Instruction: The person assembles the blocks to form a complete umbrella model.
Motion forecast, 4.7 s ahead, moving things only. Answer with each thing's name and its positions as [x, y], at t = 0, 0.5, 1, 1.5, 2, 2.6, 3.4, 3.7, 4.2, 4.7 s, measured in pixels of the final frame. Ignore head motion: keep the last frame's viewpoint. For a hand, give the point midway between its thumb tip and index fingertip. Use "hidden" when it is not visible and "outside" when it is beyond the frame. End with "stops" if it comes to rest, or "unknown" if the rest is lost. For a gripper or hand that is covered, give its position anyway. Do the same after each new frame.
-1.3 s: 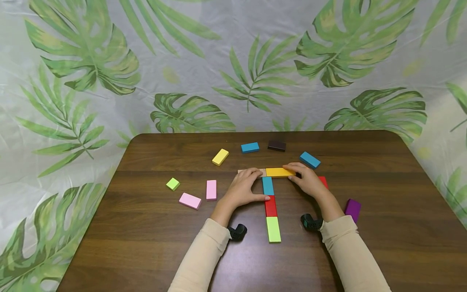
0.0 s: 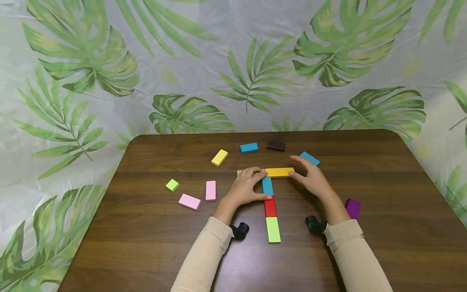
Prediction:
red block: [322, 183] [322, 183] [322, 183] [322, 183] [321, 187] [317, 178] [307, 168] [304, 167] [300, 167] [299, 167]
right hand: [292, 165] [306, 167] [319, 176] unknown

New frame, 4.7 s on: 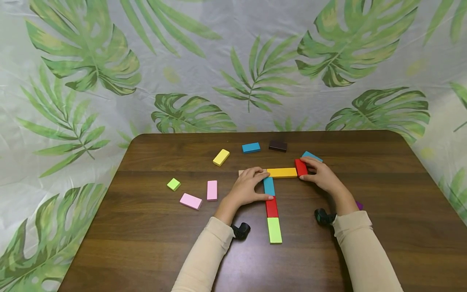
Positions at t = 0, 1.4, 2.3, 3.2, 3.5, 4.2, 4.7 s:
blue block: [312, 157] [312, 157] [312, 157] [312, 157] [308, 154] [300, 152] [296, 152]
right hand: [303, 166] [307, 159] [317, 160] [318, 159] [315, 156] [307, 154] [303, 153]

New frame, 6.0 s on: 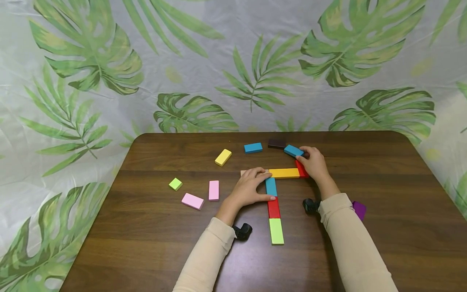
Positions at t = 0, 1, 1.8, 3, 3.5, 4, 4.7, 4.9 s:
right hand: [300, 152] [303, 152] [302, 152] [302, 151] [296, 145] [290, 143] [284, 143] [284, 142]

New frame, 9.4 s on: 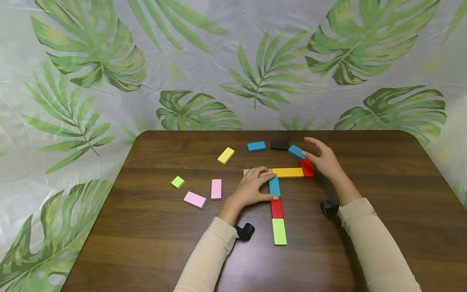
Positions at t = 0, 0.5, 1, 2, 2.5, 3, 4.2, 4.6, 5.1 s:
pink block: [216, 189] [216, 189] [216, 189] [216, 189] [216, 189] hidden [217, 186] [223, 179] [230, 175]
right hand: [305, 146] [307, 155] [305, 159] stops

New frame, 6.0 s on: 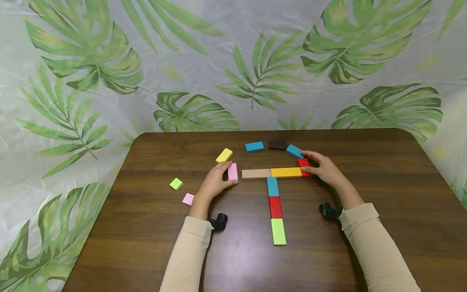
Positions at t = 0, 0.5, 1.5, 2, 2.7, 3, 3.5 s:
left hand: [238, 171] [240, 169] [243, 169] [234, 160] [225, 159] stops

